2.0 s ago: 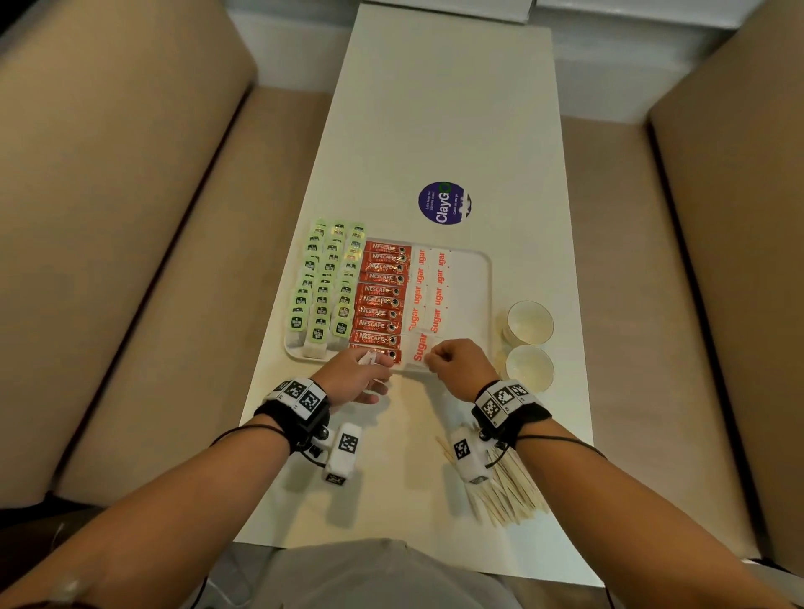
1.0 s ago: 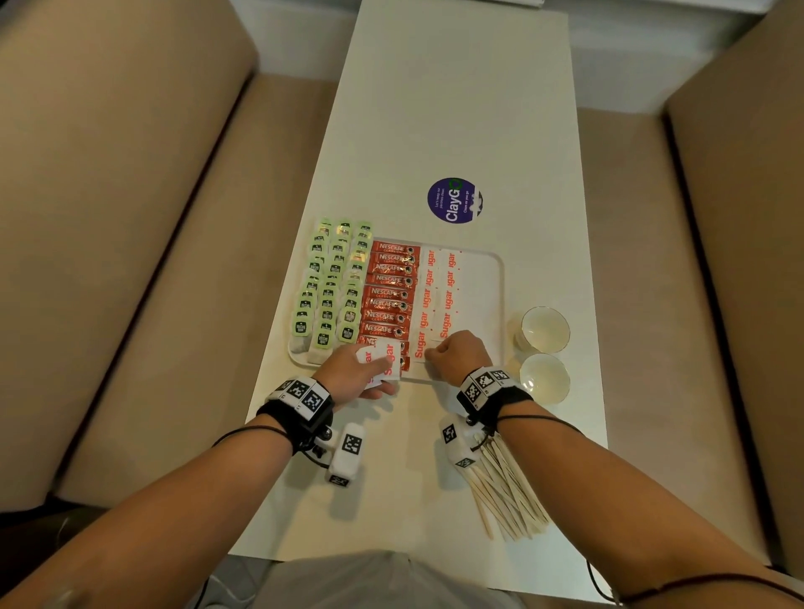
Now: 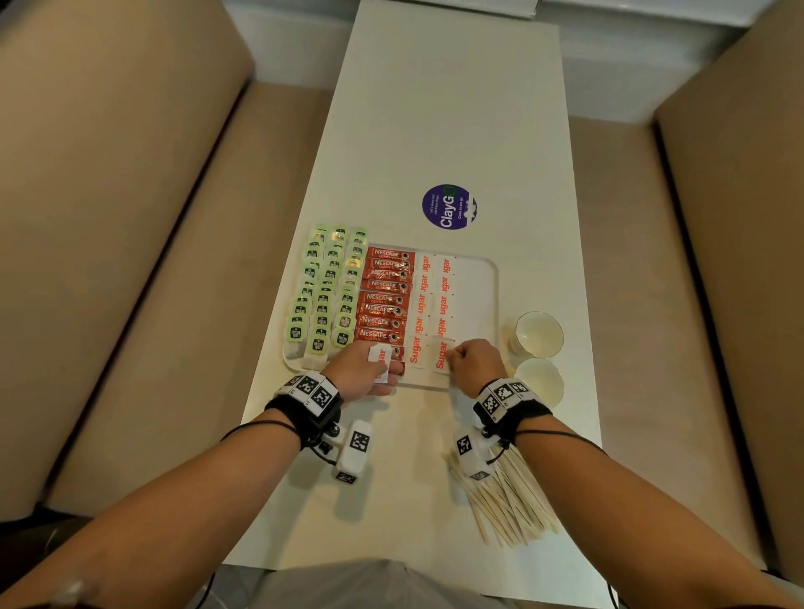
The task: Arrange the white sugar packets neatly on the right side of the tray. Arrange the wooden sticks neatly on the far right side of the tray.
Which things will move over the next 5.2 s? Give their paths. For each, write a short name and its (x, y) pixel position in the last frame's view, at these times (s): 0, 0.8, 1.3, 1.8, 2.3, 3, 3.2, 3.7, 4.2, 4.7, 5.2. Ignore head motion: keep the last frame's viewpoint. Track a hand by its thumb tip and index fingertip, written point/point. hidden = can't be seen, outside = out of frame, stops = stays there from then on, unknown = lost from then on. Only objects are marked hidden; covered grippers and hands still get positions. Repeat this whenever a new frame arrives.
white sugar packet: (381, 362) (384, 374) (397, 378) (424, 364) stops
left hand: (382, 368)/(401, 357) (385, 356)/(395, 365) (395, 364)/(403, 359) (404, 364)/(404, 359) (408, 364)/(412, 340) (410, 361)/(418, 339) (412, 354)/(414, 329) (411, 363)/(414, 333) (418, 378)/(412, 362) (434, 468)/(417, 468) (469, 507)/(436, 514)
right hand: (449, 349)/(446, 365) (442, 348)/(447, 364) (412, 370)/(412, 380) (436, 361)/(435, 372) (436, 360)/(435, 374) (434, 362)/(437, 372) (444, 350)/(450, 346) (438, 351)/(449, 339) (447, 381)/(448, 367) (512, 439)/(516, 454) (524, 443)/(535, 461)

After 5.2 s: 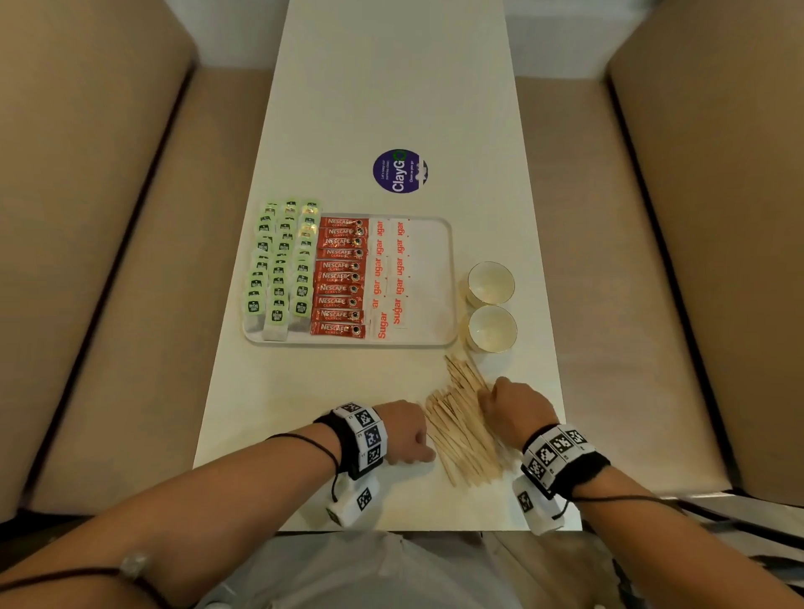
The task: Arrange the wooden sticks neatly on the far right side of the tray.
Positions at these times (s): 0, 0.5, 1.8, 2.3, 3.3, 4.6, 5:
pile of wooden sticks: (464, 427) (437, 429) (388, 399) (376, 396) (382, 402) stops
bundle of wooden sticks: hidden hidden hidden hidden (374, 381) (390, 342) (390, 338)
left hand: (434, 450)/(404, 461) (424, 430)/(398, 435) (379, 444)/(369, 398) (363, 410)/(365, 388) (369, 394)/(367, 396) (404, 357)/(397, 356) (410, 358)/(391, 297)
right hand: (483, 387)/(497, 403) (451, 404)/(462, 420) (403, 429)/(387, 424) (379, 409)/(383, 378) (380, 391)/(384, 388) (388, 288)/(399, 322) (384, 313)/(394, 332)

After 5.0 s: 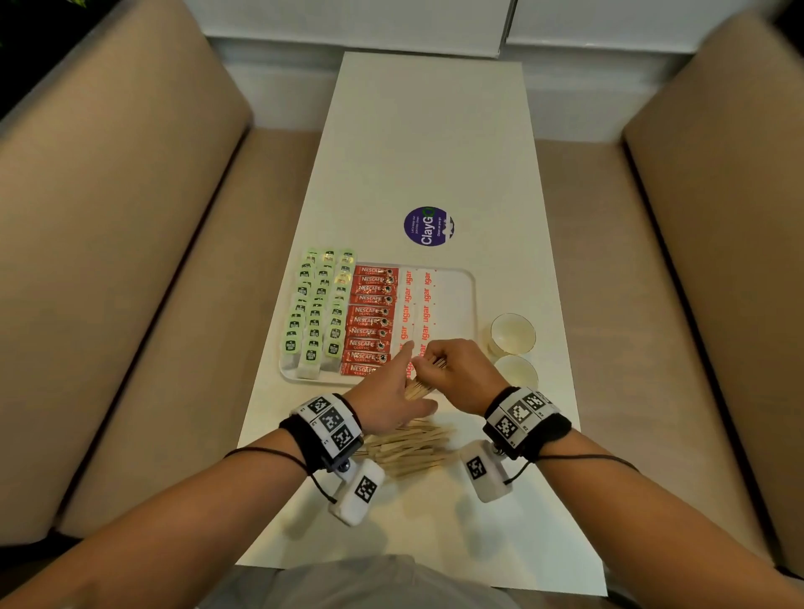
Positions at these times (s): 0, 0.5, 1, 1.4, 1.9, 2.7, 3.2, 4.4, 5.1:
bundle of wooden sticks: (418, 383) (417, 362) (425, 361) (425, 354) (428, 354) (427, 345) (427, 326) (440, 299) (445, 302)
left hand: (436, 403)/(420, 345) (390, 333)/(414, 368) (426, 358)/(411, 384) (438, 365)/(414, 383) (441, 378)/(413, 390) (436, 379)/(416, 399) (439, 365)/(421, 384) (426, 296)/(431, 276) (440, 311)/(434, 288)
right hand: (413, 360)/(423, 378) (439, 325)/(443, 345) (434, 331)/(443, 349) (437, 296)/(440, 326) (430, 294)/(424, 326) (427, 296)/(422, 299) (414, 312)/(425, 341) (439, 287)/(447, 291) (464, 297)/(462, 297)

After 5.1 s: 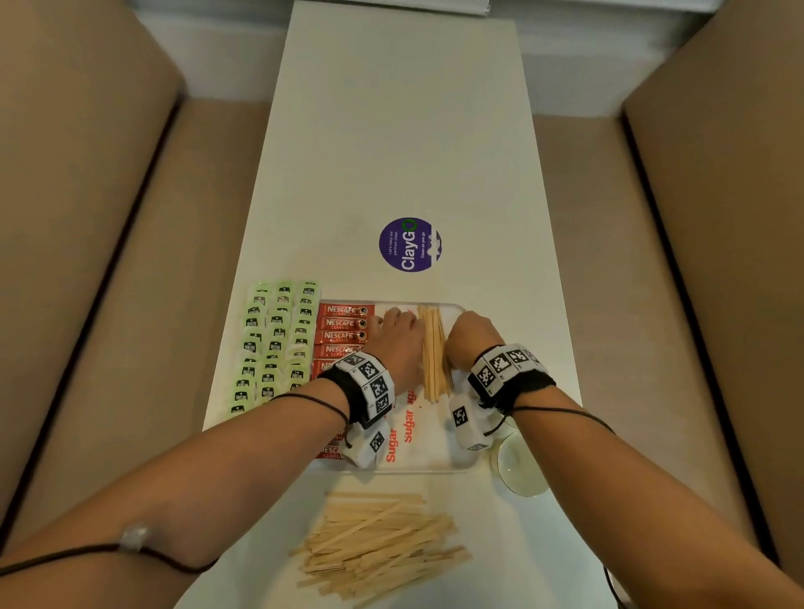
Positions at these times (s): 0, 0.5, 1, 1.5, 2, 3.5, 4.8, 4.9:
left hand: (429, 367)/(420, 333) (437, 395)/(434, 324) (434, 403)/(438, 331) (439, 392)/(421, 312) (424, 367)/(421, 312) (430, 392)/(431, 331) (430, 395)/(438, 329) (430, 394)/(437, 326)
right hand: (459, 345)/(456, 346) (457, 359)/(454, 362) (458, 366)/(452, 370) (459, 362)/(449, 364) (450, 358)/(447, 347) (439, 403)/(446, 351) (439, 392)/(444, 353) (435, 391)/(443, 355)

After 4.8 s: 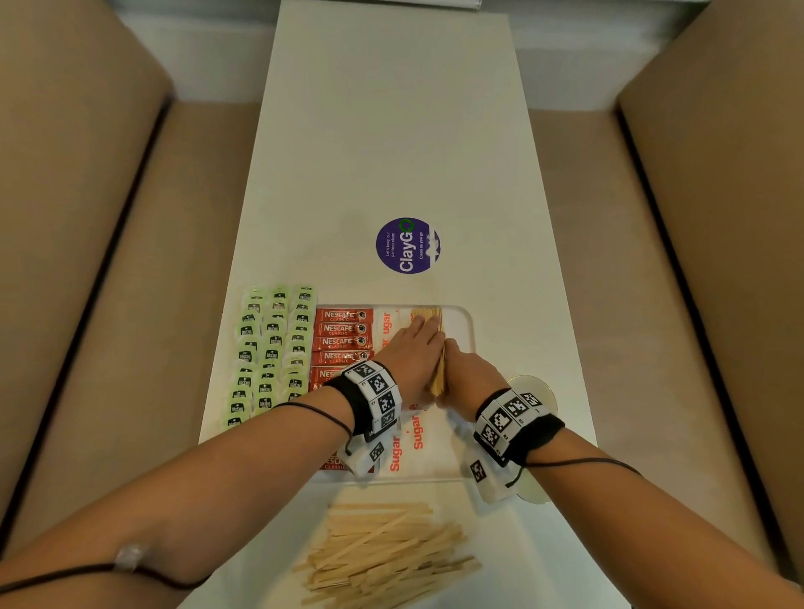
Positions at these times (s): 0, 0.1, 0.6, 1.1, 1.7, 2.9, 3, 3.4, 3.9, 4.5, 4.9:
pile of wooden sticks: (383, 554) (383, 554) (383, 554) (383, 554) (383, 554) outside outside outside stops
bundle of wooden sticks: hidden hidden hidden hidden hidden hidden hidden (389, 546) (387, 553) (395, 548) (399, 520)
left hand: (433, 401)/(439, 332) (434, 399)/(438, 329) (433, 392)/(433, 331) (389, 443)/(388, 426) (393, 451)/(391, 424) (371, 573)/(374, 535) (370, 572)/(375, 537) (368, 556)/(377, 531) (373, 570)/(375, 561) (397, 561)/(374, 577) (400, 532)/(373, 558)
right hand: (442, 397)/(446, 357) (438, 397)/(445, 359) (442, 381)/(449, 368) (429, 443)/(450, 461) (413, 438)/(433, 451) (397, 570)/(396, 530) (398, 568)/(398, 533) (395, 553)/(396, 536) (394, 553)/(404, 542) (401, 555)/(418, 536) (421, 468)/(420, 492)

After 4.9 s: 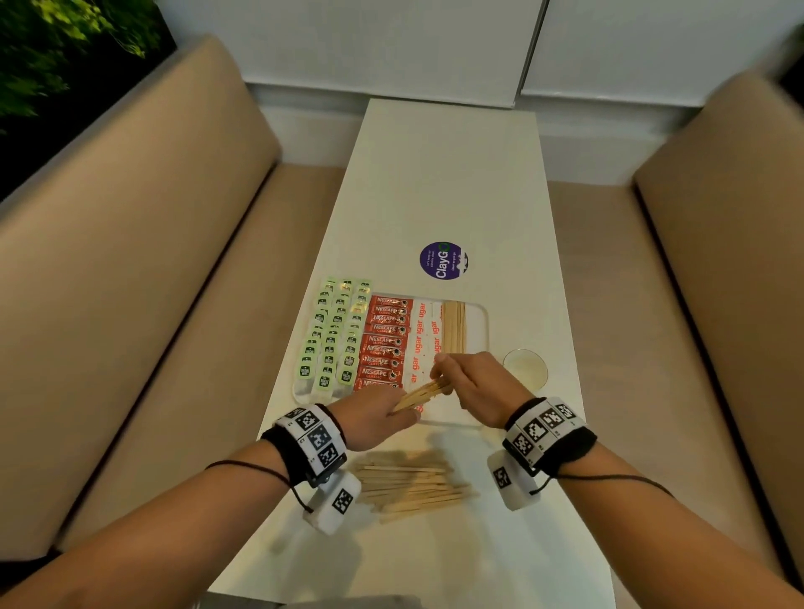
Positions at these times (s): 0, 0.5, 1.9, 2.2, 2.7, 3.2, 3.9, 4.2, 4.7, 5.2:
bundle of wooden sticks: (420, 396) (418, 404) (400, 454) (404, 456) (409, 445) (413, 433) (421, 417) (416, 418) (424, 410) (413, 390)
left hand: (419, 411)/(400, 421) (429, 426)/(427, 403) (388, 477)/(385, 457) (387, 469)/(380, 467) (402, 464)/(389, 460) (403, 449)/(388, 455) (428, 433)/(420, 428) (421, 438)/(412, 434) (428, 431)/(416, 430) (393, 364)/(406, 376)
right hand: (438, 352)/(436, 383) (422, 375)/(430, 401) (413, 477)/(421, 441) (419, 461)/(427, 455) (418, 448)/(427, 451) (424, 437)/(417, 425) (430, 363)/(415, 395) (412, 388)/(426, 418) (450, 371)/(463, 401) (436, 358)/(439, 389)

